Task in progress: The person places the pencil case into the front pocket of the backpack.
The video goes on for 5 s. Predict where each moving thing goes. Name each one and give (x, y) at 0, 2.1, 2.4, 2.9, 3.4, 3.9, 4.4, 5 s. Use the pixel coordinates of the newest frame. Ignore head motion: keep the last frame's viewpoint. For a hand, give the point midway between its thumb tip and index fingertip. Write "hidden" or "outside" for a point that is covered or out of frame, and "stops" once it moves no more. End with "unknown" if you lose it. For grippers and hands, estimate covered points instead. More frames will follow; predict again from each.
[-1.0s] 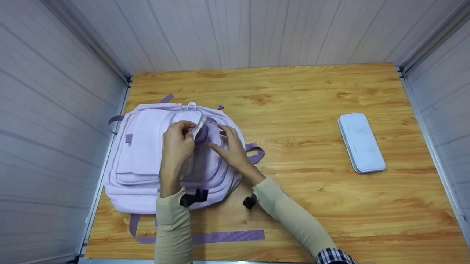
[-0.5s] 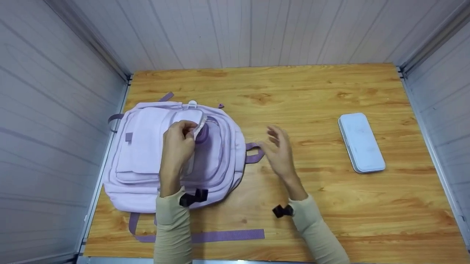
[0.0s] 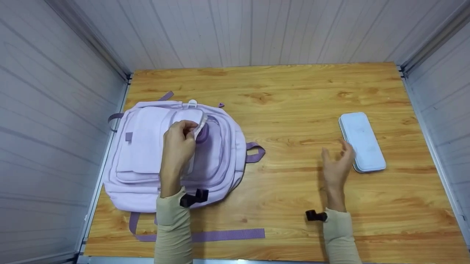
light blue pencil case: (362, 142) (340, 131) (323, 130) (293, 132) (269, 137) (246, 149) (225, 162) (210, 165)
right hand: (330, 144) (351, 150) (338, 147) (311, 147) (289, 149) (268, 157) (248, 164) (226, 165)

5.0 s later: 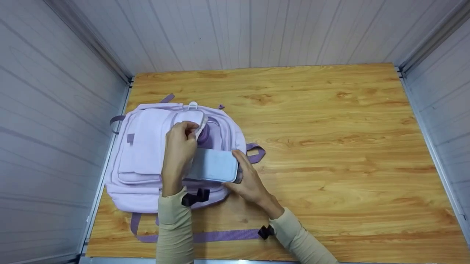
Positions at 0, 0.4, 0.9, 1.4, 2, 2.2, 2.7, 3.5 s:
light blue pencil case: (210, 165) (208, 163) (204, 161) (201, 160) (202, 160) (202, 160) hidden hidden
left hand: (192, 129) (193, 129) (194, 129) (194, 129) (193, 129) (193, 129) (194, 130) (203, 133)
right hand: (226, 165) (220, 161) (211, 159) (204, 158) (209, 159) (209, 159) (201, 158) (232, 143)

